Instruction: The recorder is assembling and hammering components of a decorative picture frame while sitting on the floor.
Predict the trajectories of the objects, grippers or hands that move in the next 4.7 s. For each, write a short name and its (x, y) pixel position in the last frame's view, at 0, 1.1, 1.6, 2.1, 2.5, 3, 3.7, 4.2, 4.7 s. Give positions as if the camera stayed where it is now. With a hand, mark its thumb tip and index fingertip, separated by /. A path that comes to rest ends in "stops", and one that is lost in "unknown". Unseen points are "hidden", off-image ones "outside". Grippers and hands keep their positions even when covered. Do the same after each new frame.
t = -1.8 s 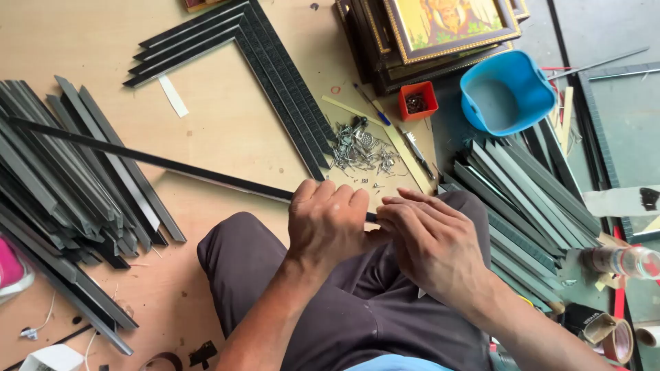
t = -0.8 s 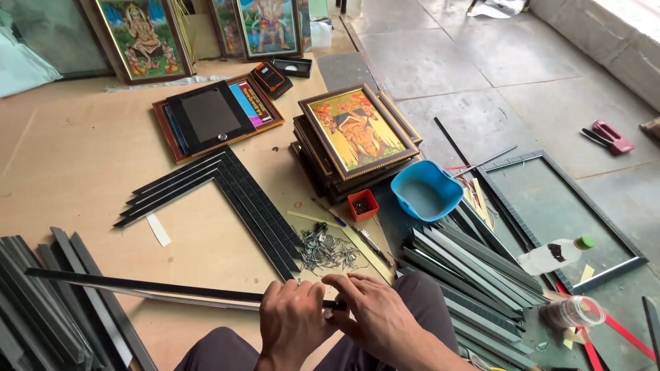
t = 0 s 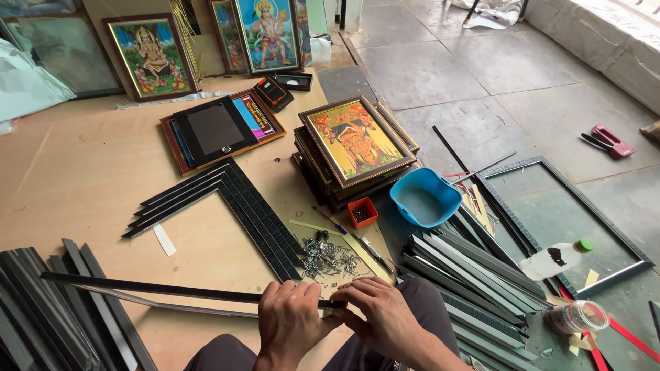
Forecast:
black rectangular picture frame: (186, 292) (186, 292) (187, 291) (179, 293) (174, 281) (172, 281) (169, 278) (172, 289) (177, 278)
wooden-handled hammer: hidden hidden hidden (406, 365) (441, 324) (392, 288) (459, 266) (403, 296) (400, 290)
left hand: (355, 310)/(310, 305) (357, 311)/(312, 307) (346, 299)/(312, 309) (341, 296)/(305, 302) (349, 294)/(307, 297) (347, 291)/(306, 299) (345, 287)/(307, 292) (347, 295)/(305, 301) (350, 293)/(306, 296)
right hand: (339, 317)/(335, 299) (341, 318)/(336, 300) (370, 326)/(364, 310) outside/(435, 361) (445, 354)/(433, 326) (413, 300)/(394, 275) (472, 290)/(454, 290) (436, 319)/(412, 293) (419, 310)/(395, 284)

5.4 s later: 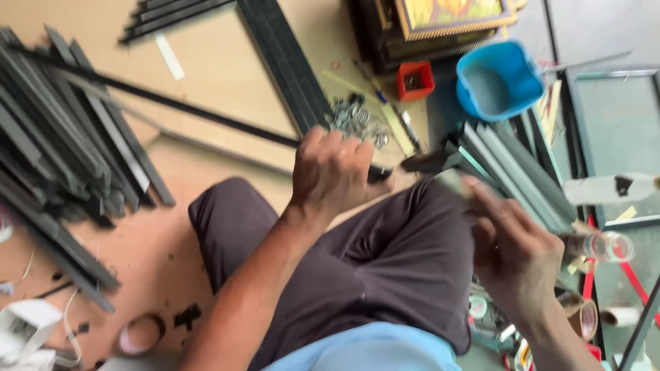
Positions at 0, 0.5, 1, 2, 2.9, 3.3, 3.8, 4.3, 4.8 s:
black rectangular picture frame: (191, 109) (204, 101) (201, 101) (384, 173) outside outside (658, 158) (583, 145) (583, 145)
wooden-handled hammer: (469, 194) (393, 260) (360, 249) (362, 256) stops
left hand: (407, 177)/(350, 172) (366, 163)/(380, 139) (353, 157)/(365, 146) (245, 38)/(261, 17) unknown
right hand: (472, 220)/(464, 182) (379, 261)/(373, 250) (375, 236)/(373, 226) (526, 277)/(506, 237) outside outside (615, 241)/(615, 239) unknown

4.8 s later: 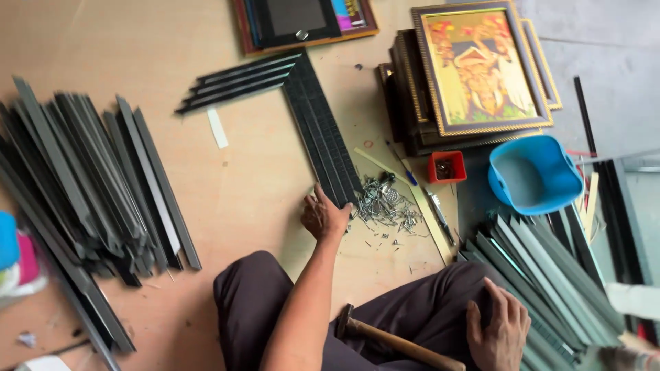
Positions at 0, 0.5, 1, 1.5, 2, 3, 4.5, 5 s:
black L-shaped frame half: (299, 122) (306, 129) (323, 206) (447, 288) (255, 219) (100, 274) (244, 213) (260, 211)
black L-shaped frame half: (307, 115) (315, 124) (342, 193) (485, 333) (512, 288) (353, 259) (290, 261) (285, 259)
left hand: (350, 207)/(314, 182) (339, 209)/(323, 196) (312, 340)/(312, 300) outside/(299, 356) (205, 331)/(238, 314) outside/(90, 354) (400, 266)/(427, 265) (396, 263)/(422, 263)
right hand: (471, 303)/(490, 278) (479, 295)/(494, 270) (489, 265)/(499, 244) (619, 259)/(582, 233) (649, 259)/(626, 260) (423, 289)/(427, 280) (437, 284)/(438, 258) (445, 291)/(440, 267)

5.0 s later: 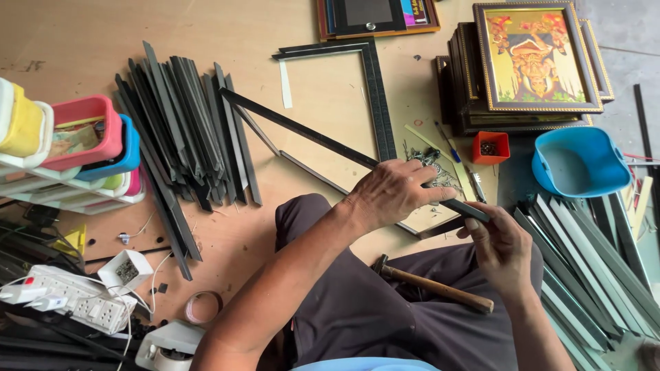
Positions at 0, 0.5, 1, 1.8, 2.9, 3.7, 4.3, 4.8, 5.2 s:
black L-shaped frame half: (330, 142) (334, 147) (334, 148) (334, 151) (327, 139) (324, 149) (325, 156) (312, 147) (311, 146)
left hand: (431, 190)/(452, 191) (429, 191)/(453, 193) (429, 194)/(453, 196) (429, 196)/(455, 197) (442, 220)/(463, 209) (432, 226)/(445, 209) (423, 225)/(439, 206) (430, 225)/(436, 209) (429, 225)/(436, 209)
right hand: (469, 222)/(467, 204) (466, 224)/(465, 209) (467, 226)/(465, 213) (467, 227)/(463, 213) (469, 217)/(442, 215) (450, 220)/(429, 221) (450, 217)/(438, 214) (444, 222)/(442, 219) (444, 228)/(446, 219)

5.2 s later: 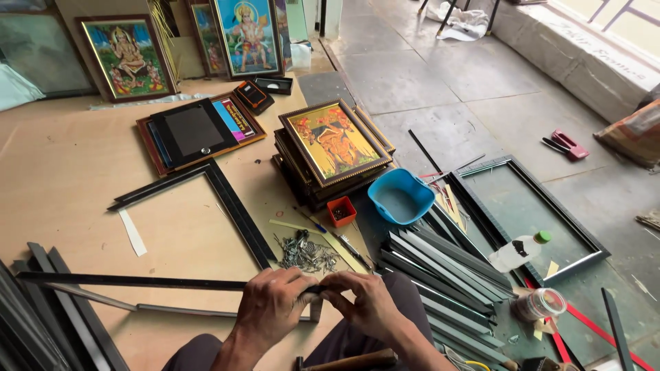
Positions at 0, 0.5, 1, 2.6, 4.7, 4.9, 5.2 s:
black L-shaped frame half: (165, 282) (161, 275) (164, 274) (188, 268) hidden (182, 271) (188, 266)
black L-shaped frame half: (211, 313) (215, 310) (218, 310) (214, 300) hidden (248, 262) (252, 256)
left hand: (313, 296)/(312, 279) (332, 297)/(296, 281) (338, 283)/(298, 284) (336, 274)/(309, 271) unknown
right hand: (324, 293)/(322, 284) (322, 285)/(325, 278) (323, 288)/(325, 277) (325, 283)/(325, 270) (328, 300)/(318, 290) (346, 253)/(345, 250) (347, 228)/(345, 222)

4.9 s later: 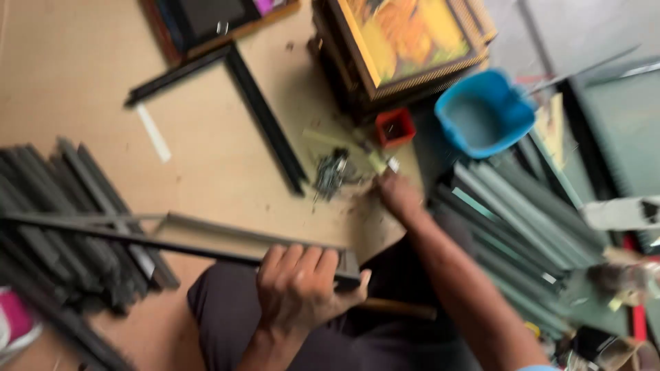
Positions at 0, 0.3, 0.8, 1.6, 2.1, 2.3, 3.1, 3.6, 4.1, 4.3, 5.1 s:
wooden-handled hammer: (387, 306) (387, 306) (387, 306) (387, 306) (387, 306) (387, 306) (387, 306) (387, 306) (387, 306) (373, 305) (545, 262)
black L-shaped frame half: (175, 246) (179, 249) (175, 248) (166, 244) (155, 238) (158, 237) (162, 240) (163, 240) (155, 237) (159, 240) (155, 228)
black L-shaped frame half: (258, 235) (262, 233) (248, 240) (224, 267) (220, 266) (222, 264) (224, 264) (221, 266) (219, 267) stops
left hand: (363, 266)/(322, 268) (364, 266)/(316, 279) (366, 266)/(317, 276) (368, 264)/(322, 262) (372, 261)/(323, 263) (377, 264)/(323, 262) (374, 269)/(321, 265) (369, 265)/(324, 266) (374, 266)/(322, 262) (374, 268)/(320, 260) (376, 256)/(326, 259)
right hand: (381, 186)/(381, 182) (389, 167)/(387, 160) (395, 171)/(393, 160) (397, 228)/(388, 220) (363, 259)/(357, 254) (359, 259)/(354, 256) (348, 277)/(344, 258) (350, 285)/(342, 251) (390, 266)/(398, 249) (367, 316)/(362, 297) (532, 314)/(533, 281)

